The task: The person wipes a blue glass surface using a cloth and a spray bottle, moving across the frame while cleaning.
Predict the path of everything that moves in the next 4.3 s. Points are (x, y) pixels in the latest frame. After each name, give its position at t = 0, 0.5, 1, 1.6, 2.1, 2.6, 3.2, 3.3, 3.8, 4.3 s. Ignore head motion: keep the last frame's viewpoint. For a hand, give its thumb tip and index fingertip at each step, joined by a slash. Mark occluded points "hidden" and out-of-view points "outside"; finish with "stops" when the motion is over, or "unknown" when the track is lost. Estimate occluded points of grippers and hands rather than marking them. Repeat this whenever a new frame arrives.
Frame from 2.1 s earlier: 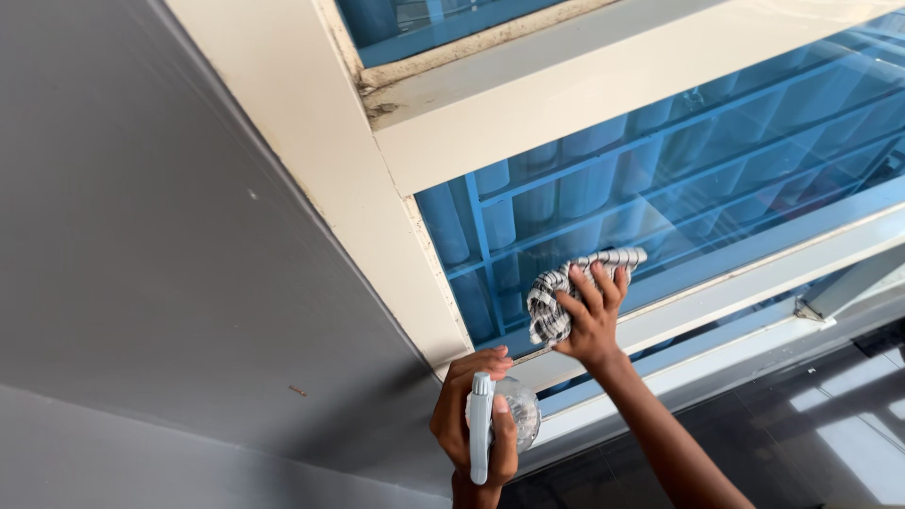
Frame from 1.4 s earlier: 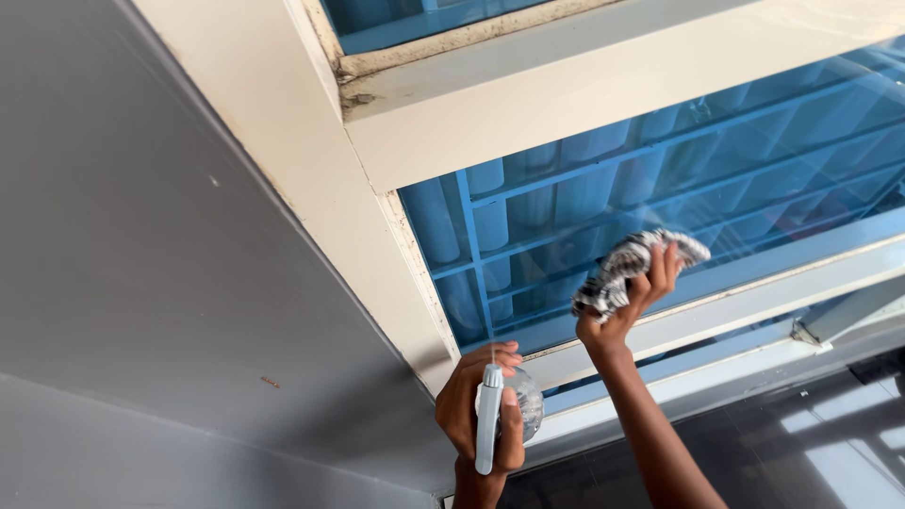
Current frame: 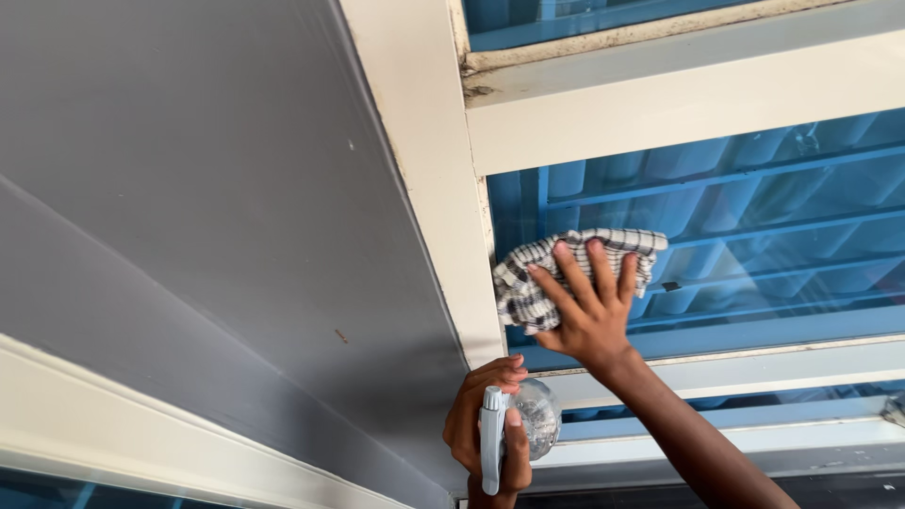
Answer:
black-and-white checkered cloth: (577, 271) (554, 222) (571, 207) (563, 284) (626, 329) (613, 355) (601, 342) (601, 348) (508, 411) (580, 275)
clear spray bottle with grey trigger: (513, 426) (509, 427) (510, 432) (507, 438) (552, 453) (589, 452) (634, 446) (643, 447) (714, 386) (733, 368)
left hand: (517, 405)/(513, 385) (512, 405)/(509, 389) (514, 409)/(511, 392) (511, 414)/(506, 396) (566, 428)/(572, 415) (602, 418)/(612, 400) (646, 412)/(585, 354) (657, 414)/(585, 360) (649, 450)/(550, 418) (658, 334)/(651, 308)
right hand: (525, 325)/(531, 255) (495, 287)/(507, 226) (499, 273)/(507, 187) (519, 328)/(520, 290) (650, 346)/(617, 336) (656, 353)/(632, 337) (634, 508)/(631, 382) (637, 500)/(634, 381) (685, 388)/(696, 320) (710, 348)/(710, 309)

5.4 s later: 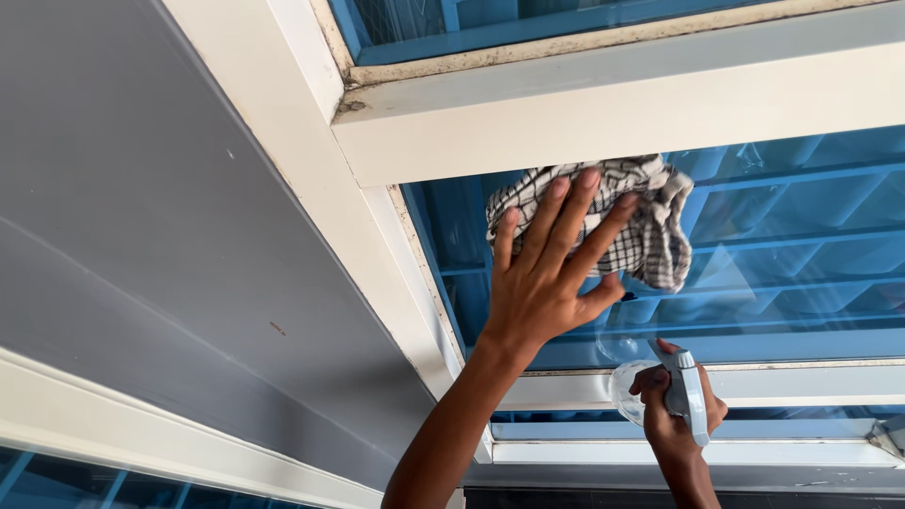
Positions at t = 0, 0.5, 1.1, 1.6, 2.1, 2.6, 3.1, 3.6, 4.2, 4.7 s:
black-and-white checkered cloth: (601, 219) (602, 208) (591, 203) (508, 207) (487, 208) (526, 207) (593, 216) (525, 249) (491, 260) (517, 211)
clear spray bottle with grey trigger: (665, 393) (652, 394) (654, 398) (644, 400) (647, 397) (664, 401) (686, 395) (688, 402) (653, 408) (650, 402)
left hand: (623, 262)/(621, 206) (637, 245)/(610, 179) (630, 235)/(575, 167) (581, 229)/(506, 174) (548, 227)/(448, 176) (599, 226)/(490, 177) (652, 249)/(572, 174) (594, 276)/(504, 230) (547, 296)/(464, 241) (573, 238)/(488, 173)
right hand: (660, 363)/(661, 341) (648, 363)/(651, 343) (650, 369)/(660, 348) (633, 380)/(655, 356) (634, 375)/(648, 355) (652, 376)/(662, 355) (672, 373)/(680, 350) (674, 380)/(684, 357) (640, 388)/(654, 361) (646, 376)/(656, 355)

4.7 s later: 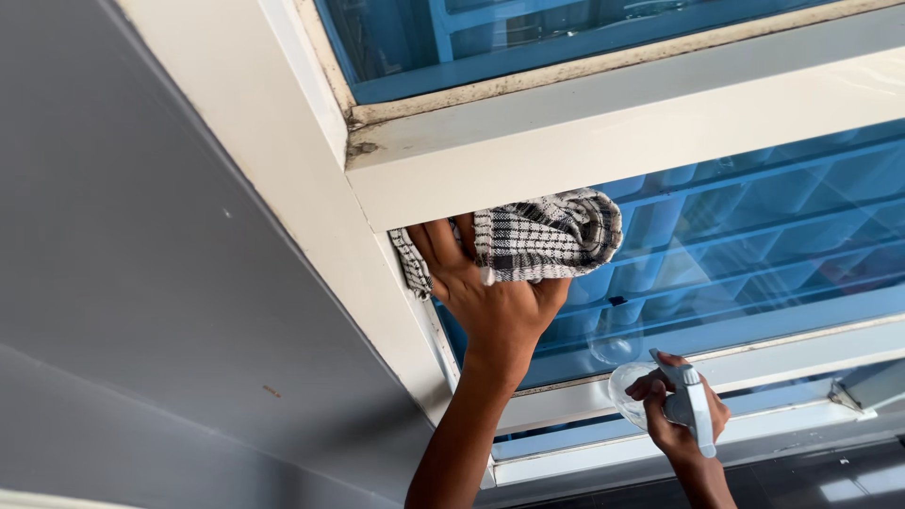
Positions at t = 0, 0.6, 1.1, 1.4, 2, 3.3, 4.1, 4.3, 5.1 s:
black-and-white checkered cloth: (512, 240) (509, 274) (557, 305) (533, 256) (537, 277) (745, 219) (766, 173) (822, 162) (829, 146)
clear spray bottle with grey trigger: (666, 400) (662, 410) (689, 415) (694, 424) (740, 438) (866, 426) (897, 420) outside (904, 398)
left hand: (573, 258)/(476, 206) (564, 297)/(489, 246) (597, 317)/(552, 269) (599, 274)/(516, 211) (600, 298)/(517, 238) (782, 256)/(799, 195) (829, 199)/(784, 129) (884, 195)/(861, 121) (891, 180)/(875, 102)
right hand: (655, 375)/(660, 352) (624, 383)/(669, 367) (654, 391)/(680, 355) (661, 395)/(684, 369) (719, 407)/(736, 383) (848, 389)/(860, 362) (873, 388)/(875, 360) (884, 394)/(883, 363) (877, 369)/(877, 341)

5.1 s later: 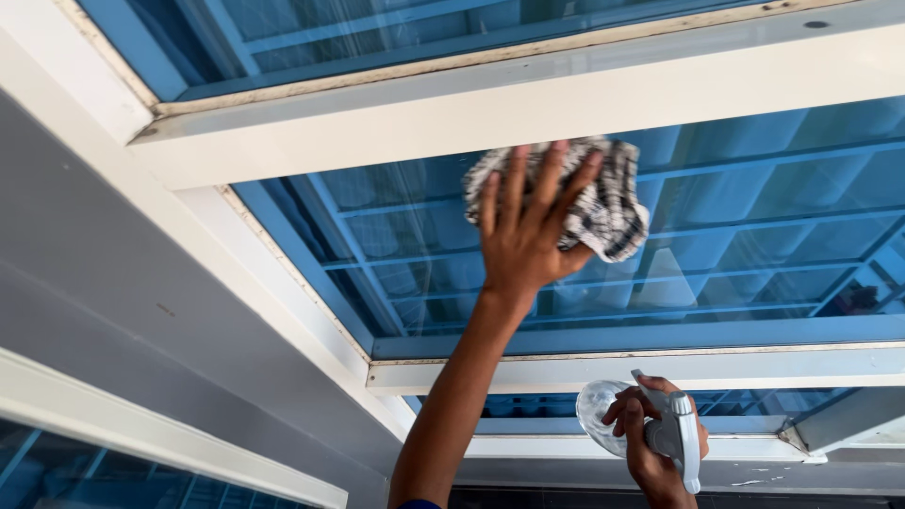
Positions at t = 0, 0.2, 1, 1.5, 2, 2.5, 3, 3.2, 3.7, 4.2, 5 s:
black-and-white checkered cloth: (563, 195) (435, 208) (393, 261) (420, 206) (583, 194) (658, 178) (881, 160) (857, 163) (638, 170) (362, 203) (379, 245)
clear spray bottle with grey trigger: (646, 426) (631, 423) (594, 410) (641, 411) (719, 428) (821, 449) (858, 459) (838, 450) (743, 416) (626, 392) (647, 403)
left hand: (612, 230)/(592, 164) (491, 229)/(440, 165) (446, 271)/(392, 225) (483, 217)/(399, 165) (637, 226)/(598, 159) (723, 189)/(641, 130) outside (897, 197)/outside (694, 186)/(657, 126) (445, 205)/(342, 156) (442, 246)/(348, 223)
right hand: (632, 397)/(641, 374) (616, 396)/(626, 371) (582, 382)/(593, 361) (632, 381)/(643, 362) (707, 397)/(725, 375) (806, 416)/(827, 395) (843, 423)/(864, 404) (823, 417)/(843, 396) (725, 386)/(737, 361) (610, 367)/(613, 345) (635, 374)/(640, 357)

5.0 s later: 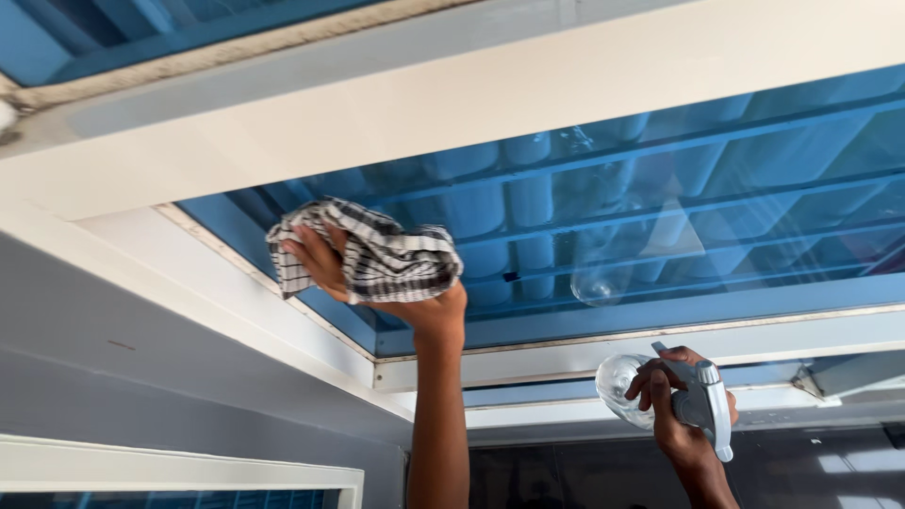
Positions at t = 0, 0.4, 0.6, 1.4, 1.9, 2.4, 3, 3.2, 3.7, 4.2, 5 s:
black-and-white checkered cloth: (365, 254) (608, 260) (636, 262) (558, 199) (630, 193) (687, 156) (621, 153) (562, 156) (579, 163) (580, 164) (282, 215)
clear spray bottle with grey trigger: (669, 399) (730, 387) (757, 389) (782, 399) (785, 400) (782, 402) (788, 408) (788, 410) (774, 412) (743, 408) (666, 401)
left hand: (438, 250)/(326, 230) (654, 288)/(627, 224) (684, 291)/(677, 243) (634, 242)/(563, 161) (689, 235)/(669, 160) (763, 192)/(693, 106) (694, 162)/(617, 96) (639, 152)/(552, 104) (652, 167)/(550, 116) (646, 181)/(594, 108) (353, 181)/(217, 166)
right hand: (655, 368)/(660, 349) (713, 356)/(718, 338) (745, 358)/(748, 341) (761, 364)/(762, 353) (765, 370)/(771, 345) (761, 371)/(763, 354) (772, 381)/(776, 352) (769, 381)/(773, 358) (755, 383)/(761, 360) (722, 382)/(725, 357) (643, 373)/(643, 354)

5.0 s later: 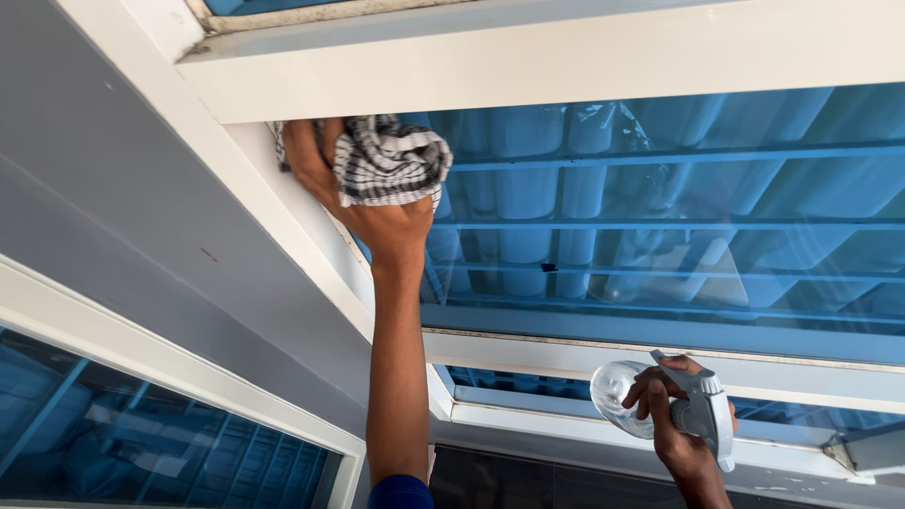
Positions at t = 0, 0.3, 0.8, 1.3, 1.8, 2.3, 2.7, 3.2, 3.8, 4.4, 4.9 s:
black-and-white checkered cloth: (371, 160) (362, 164) (551, 163) (811, 189) outside outside (693, 188) (404, 172) (564, 201) (892, 220) outside
clear spray bottle with grey trigger: (669, 406) (660, 405) (702, 413) (818, 455) outside (889, 485) (772, 428) (679, 389) (709, 400) (815, 440) (871, 468)
left hand: (430, 144)/(333, 110) (428, 158)/(323, 123) (628, 186)/(525, 107) (874, 227)/(825, 131) outside outside (761, 213)/(707, 132) (462, 170)/(364, 133) (641, 225)/(550, 167) outside outside
right hand: (652, 376)/(655, 360) (643, 378)/(645, 357) (687, 382)/(696, 360) (815, 421)/(830, 405) outside (891, 446)/(863, 452) (763, 395)/(774, 376) (665, 362)/(671, 340) (696, 370)/(701, 351) (807, 407)/(816, 391) (861, 430)/(872, 420)

